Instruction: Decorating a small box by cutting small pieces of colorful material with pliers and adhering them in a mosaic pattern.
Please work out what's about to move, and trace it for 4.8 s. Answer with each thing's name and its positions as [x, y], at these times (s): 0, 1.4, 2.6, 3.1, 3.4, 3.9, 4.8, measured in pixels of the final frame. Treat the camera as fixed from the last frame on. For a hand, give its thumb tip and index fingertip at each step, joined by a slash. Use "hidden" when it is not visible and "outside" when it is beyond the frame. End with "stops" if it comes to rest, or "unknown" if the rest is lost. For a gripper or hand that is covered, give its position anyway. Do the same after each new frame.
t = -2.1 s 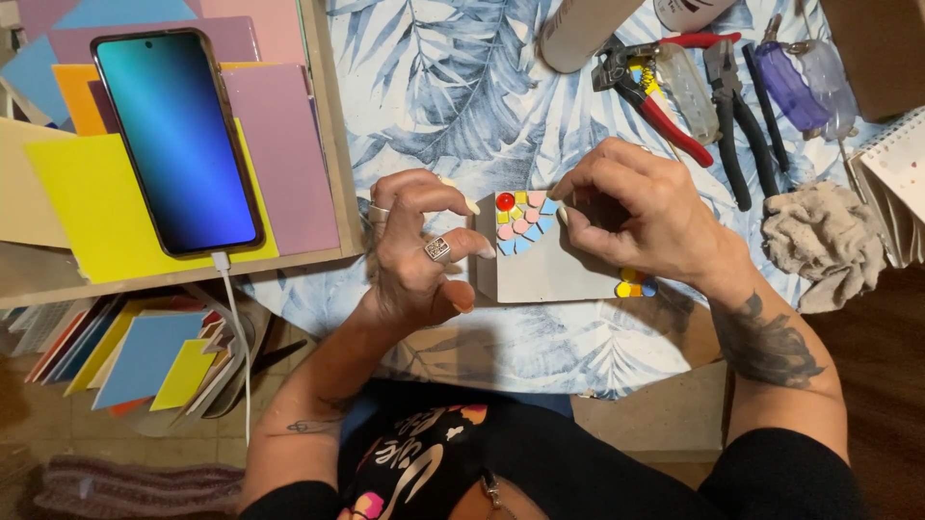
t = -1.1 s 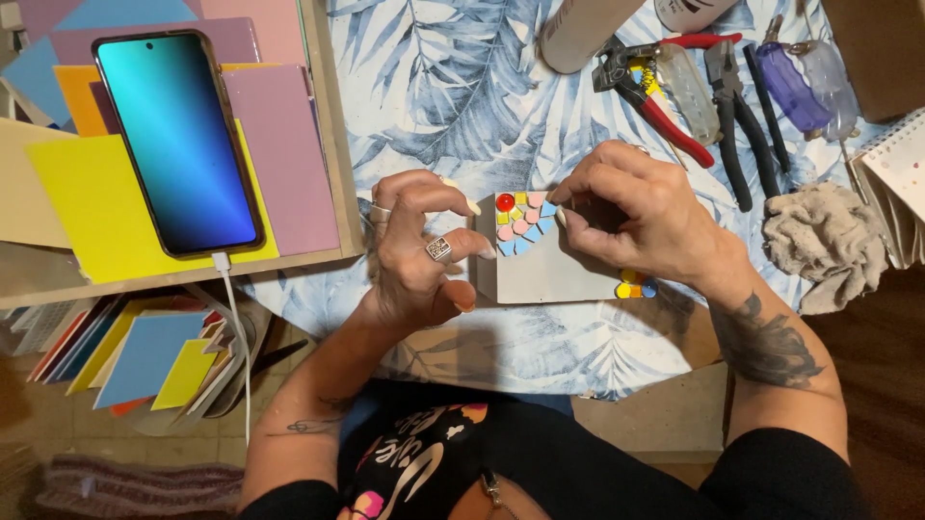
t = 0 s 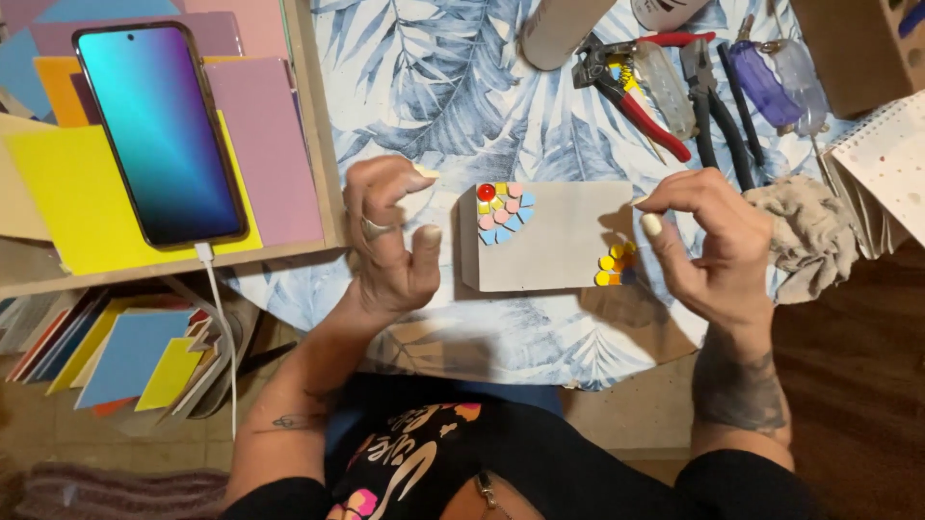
left hand: [426, 227]/[426, 185] [451, 335]/[470, 248] [457, 332]/[459, 243] [454, 334]/[451, 241] [458, 328]/[447, 241] [460, 324]/[446, 241] [443, 334]/[454, 249]
right hand: [651, 215]/[645, 209] [669, 216]/[659, 199] [663, 152]/[676, 152] [650, 153]/[674, 159] [655, 153]/[671, 149] [634, 161]/[646, 164] [761, 316]/[769, 311]

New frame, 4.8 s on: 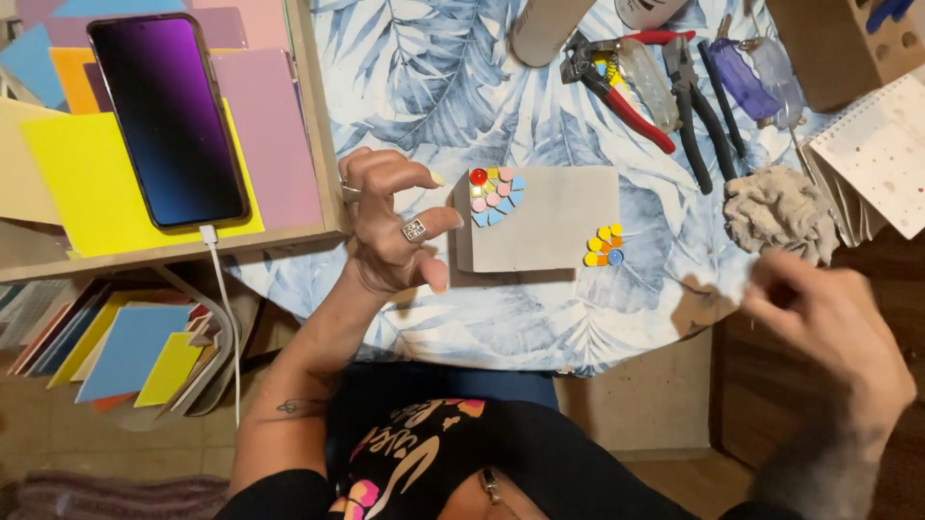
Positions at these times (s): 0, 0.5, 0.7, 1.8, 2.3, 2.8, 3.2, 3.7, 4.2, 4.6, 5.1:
long wooden skewer: hidden [673, 343] [608, 332] [629, 329] [628, 326] [625, 319] [624, 319] [632, 317] [642, 316] [684, 154] [671, 162]
left hand: [439, 293]/[449, 221] [450, 302]/[446, 231] [450, 295]/[444, 226] [457, 293]/[448, 221] [455, 294]/[446, 219] [458, 290]/[446, 216] [459, 290]/[447, 218] [459, 287]/[447, 215] [461, 287]/[454, 213] [463, 284]/[454, 211] [455, 279]/[450, 208]
right hand: [742, 292]/[750, 288] [519, 257]/[507, 244] [508, 259]/[509, 248] [523, 259]/[517, 253] [532, 257]/[523, 254] [534, 253]/[527, 250] [534, 250]/[527, 248] [544, 251]/[536, 249] [569, 250]/[557, 248] [617, 177]/[604, 178] [571, 195]/[560, 195]

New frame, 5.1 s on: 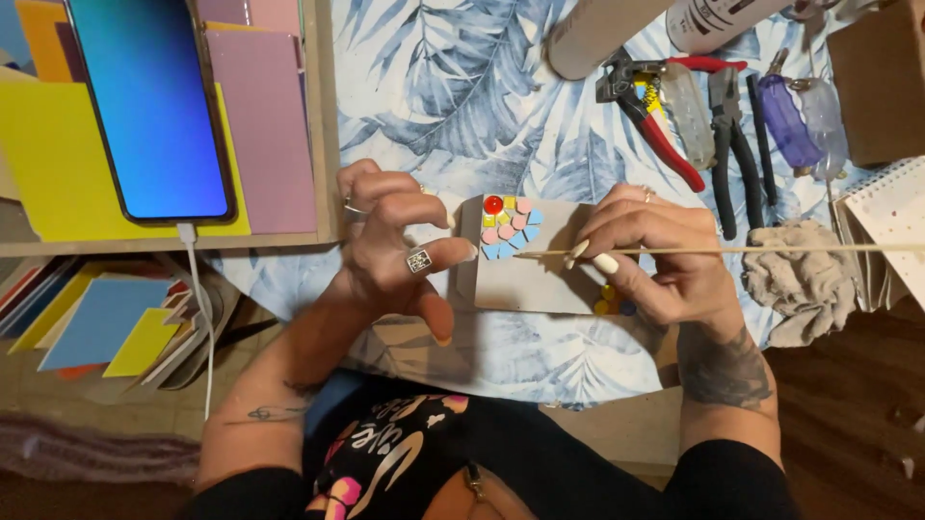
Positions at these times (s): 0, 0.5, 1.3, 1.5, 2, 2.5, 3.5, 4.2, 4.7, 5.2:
long wooden skewer: [723, 250] [704, 223] [701, 220] [706, 212] [712, 202] [711, 205] [711, 214] [710, 210] [716, 196] [711, 198]
left hand: [454, 346]/[458, 253] [454, 354]/[457, 258] [459, 346]/[459, 254] [460, 348]/[458, 254] [462, 346]/[457, 253] [462, 347]/[458, 253] [469, 362]/[466, 275] [471, 358]/[468, 271] stops
right hand: [598, 264]/[586, 257] [575, 258]/[558, 248] [575, 254]/[556, 245] [588, 251]/[565, 243] [597, 241]/[577, 240] [596, 242]/[573, 237] [587, 252]/[570, 250] [590, 253]/[572, 251] [609, 236]/[589, 236] [607, 233]/[589, 237]

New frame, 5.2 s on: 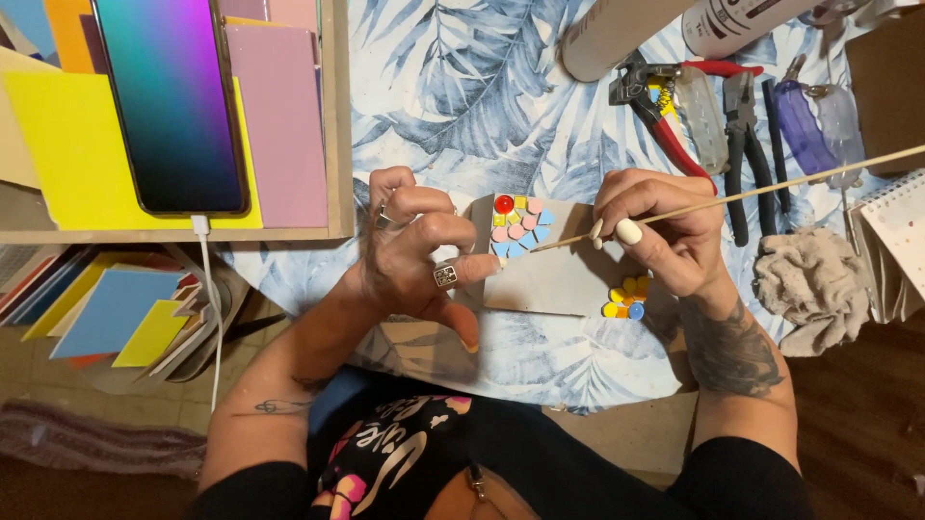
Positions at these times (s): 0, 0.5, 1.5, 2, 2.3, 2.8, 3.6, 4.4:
long wooden skewer: [727, 199] [733, 197] [742, 189] [739, 188] [736, 187] [743, 186] [739, 181] [797, 174]
left hand: [484, 352]/[481, 266] [469, 355]/[483, 263] [455, 338]/[479, 239] [456, 341]/[477, 241] [456, 341]/[477, 242] [458, 340]/[479, 242] [458, 341]/[476, 242] [447, 333]/[481, 231]
right hand: [620, 233]/[601, 237] [630, 226]/[608, 231] [636, 215]/[617, 223] [632, 214]/[614, 220] [632, 213]/[613, 219] [650, 197]/[628, 209] [644, 190]/[620, 202] [747, 168]/[722, 173]

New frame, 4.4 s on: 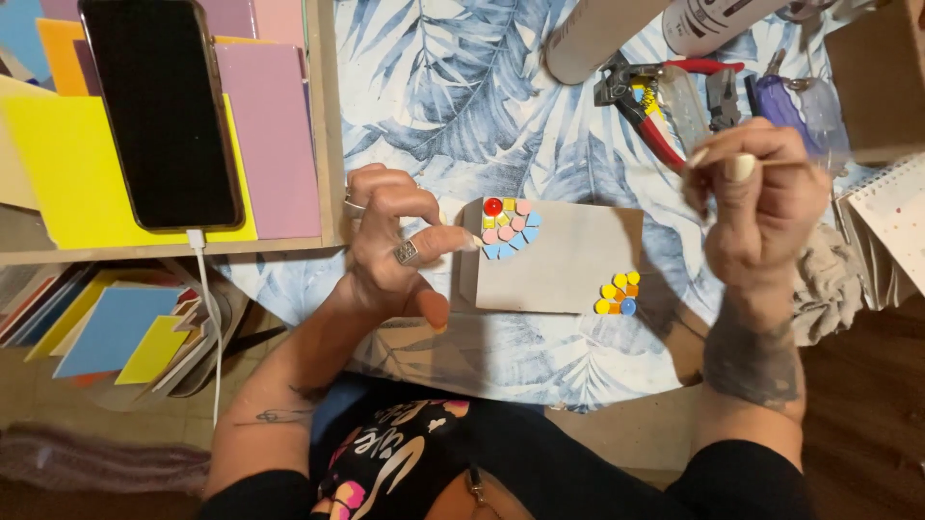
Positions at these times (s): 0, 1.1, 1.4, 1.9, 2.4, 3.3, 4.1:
long wooden skewer: [773, 163] [613, 219] stops
red-handled tile nippers: [645, 104] [656, 100] [667, 88] [659, 93] [669, 88] [652, 103] [652, 103]
left hand: [437, 332]/[468, 232] [457, 301]/[481, 224] [456, 298]/[480, 224] [445, 302]/[473, 225] [440, 301]/[473, 220] [445, 308]/[465, 225] [443, 314]/[434, 189]
right hand: [725, 159]/[701, 166] [657, 127]/[680, 125] [641, 118]/[687, 89] [641, 113]/[653, 117] [657, 114]/[639, 108] [603, 156]/[615, 128] [602, 191]/[597, 180]

